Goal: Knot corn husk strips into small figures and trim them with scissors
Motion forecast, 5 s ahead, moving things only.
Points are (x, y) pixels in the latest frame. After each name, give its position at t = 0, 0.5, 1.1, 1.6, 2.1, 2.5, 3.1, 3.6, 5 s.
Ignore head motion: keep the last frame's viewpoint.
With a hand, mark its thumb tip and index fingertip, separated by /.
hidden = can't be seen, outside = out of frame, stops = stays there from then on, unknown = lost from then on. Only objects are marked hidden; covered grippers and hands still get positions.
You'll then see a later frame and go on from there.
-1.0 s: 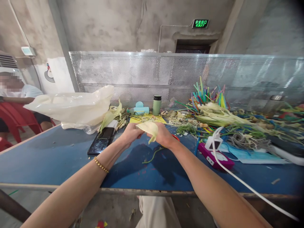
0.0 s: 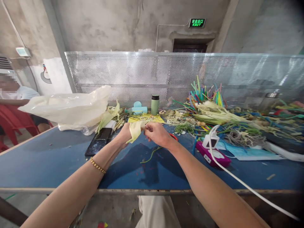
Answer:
pale corn husk leaf: (135, 130) (134, 129) (127, 129) (135, 117) (142, 117) (83, 91) (126, 110) (141, 118) (144, 116)
narrow corn husk strip: hidden hidden hidden hidden (151, 125) (147, 130) (139, 138) stops
right hand: (147, 132)/(147, 135) (147, 131)/(148, 133) (146, 131)/(146, 134) (144, 130)/(147, 133) (156, 124)/(154, 126) (166, 129)/(165, 129) (145, 133)/(152, 140) (140, 129)/(145, 134) (146, 132)/(148, 133)

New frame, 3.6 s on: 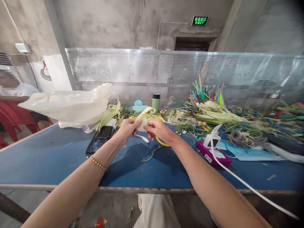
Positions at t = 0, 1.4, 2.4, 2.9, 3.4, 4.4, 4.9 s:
pale corn husk leaf: (143, 117) (145, 115) (140, 131) (137, 122) (101, 94) (142, 116) (146, 118)
narrow corn husk strip: hidden hidden hidden (148, 122) (165, 120) (144, 135) (144, 135)
left hand: (144, 120)/(141, 128) (144, 129)/(141, 133) (146, 129)/(144, 131) (140, 122)/(135, 126) (99, 100)/(97, 108) (144, 122)/(141, 127) (148, 126)/(142, 130)
right hand: (142, 128)/(147, 133) (147, 131)/(149, 132) (148, 129)/(150, 131) (152, 123)/(152, 128) (171, 124)/(172, 126) (142, 128)/(147, 132) (146, 125)/(148, 130)

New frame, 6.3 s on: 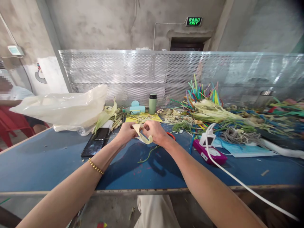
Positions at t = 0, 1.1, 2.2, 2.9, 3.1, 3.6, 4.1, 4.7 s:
pale corn husk leaf: (142, 134) (139, 121) (127, 108) (135, 121) (134, 121) (140, 128) (133, 123) (139, 116)
left hand: (140, 132)/(139, 133) (140, 123)/(136, 130) (126, 114)/(125, 118) (136, 118)/(136, 124) (132, 117)/(131, 121) (141, 125)/(140, 123) (134, 118)/(131, 124) (140, 122)/(137, 127)
right hand: (144, 130)/(144, 132) (141, 130)/(141, 134) (153, 127)/(156, 129) (138, 129)/(143, 133) (138, 131)/(142, 134) (141, 129)/(144, 132) (138, 132)/(142, 135) (140, 127)/(144, 131)

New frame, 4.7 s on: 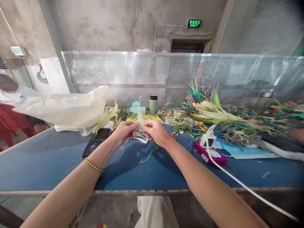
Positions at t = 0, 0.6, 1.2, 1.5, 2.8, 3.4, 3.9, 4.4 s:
pale corn husk leaf: (140, 117) (141, 118) (141, 119) (142, 122) hidden (153, 128) (165, 110) (166, 111)
thin corn husk sliver: hidden hidden hidden hidden hidden (126, 124) (147, 109) hidden
left hand: (141, 123)/(137, 128) (141, 127)/(137, 130) (141, 130)/(138, 133) (142, 132)/(138, 135) (115, 135)/(106, 140) (124, 122)/(123, 123) (148, 106)/(147, 107) (171, 104)/(166, 98)
right hand: (141, 128)/(144, 132) (141, 129)/(143, 133) (142, 132)/(145, 134) (142, 133)/(145, 135) (158, 126)/(157, 129) (160, 122)/(158, 124) (172, 108)/(170, 107) (172, 111)/(167, 109)

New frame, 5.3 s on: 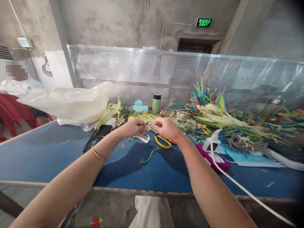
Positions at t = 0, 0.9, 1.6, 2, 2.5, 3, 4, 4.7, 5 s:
pale corn husk leaf: (148, 128) (147, 122) (142, 128) (139, 137) (139, 139) (140, 139) (142, 129) (140, 128) (139, 125)
left hand: (147, 130)/(147, 133) (133, 121)/(130, 125) (147, 121)/(147, 123) (148, 124)/(147, 126) (145, 126)/(146, 127) (145, 126)/(145, 128) (140, 116)/(140, 117) (137, 115)/(137, 116) (134, 112)/(132, 112)
right hand: (152, 125)/(155, 130) (159, 116)/(162, 121) (149, 119)/(151, 124) (149, 124)/(150, 126) (149, 125)/(150, 127) (149, 125)/(150, 128) (151, 128)/(152, 129) (141, 135)/(143, 136) (142, 136)/(144, 137)

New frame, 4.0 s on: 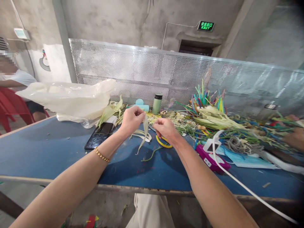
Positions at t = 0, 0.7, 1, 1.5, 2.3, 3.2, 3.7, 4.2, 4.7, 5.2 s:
pale corn husk leaf: (145, 128) (144, 127) (142, 124) (149, 125) (130, 126) (145, 139) (143, 131) (146, 128) (135, 122) (141, 116)
left hand: (143, 115)/(144, 116) (141, 114)/(141, 115) (138, 111)/(136, 111) (147, 118)/(145, 121) (130, 111)/(128, 110) (150, 121)/(145, 124) (146, 116)/(142, 117) (150, 120)/(147, 125) (139, 116)/(136, 114) (144, 117)/(142, 119)
right hand: (154, 127)/(155, 128) (144, 134)/(146, 135) (146, 134)/(147, 136) (151, 135)/(150, 136) (151, 143)/(150, 144) (146, 128)/(150, 132) (145, 134)/(148, 136) (146, 131)/(149, 134) (151, 134)/(153, 137) (157, 126)/(153, 125)

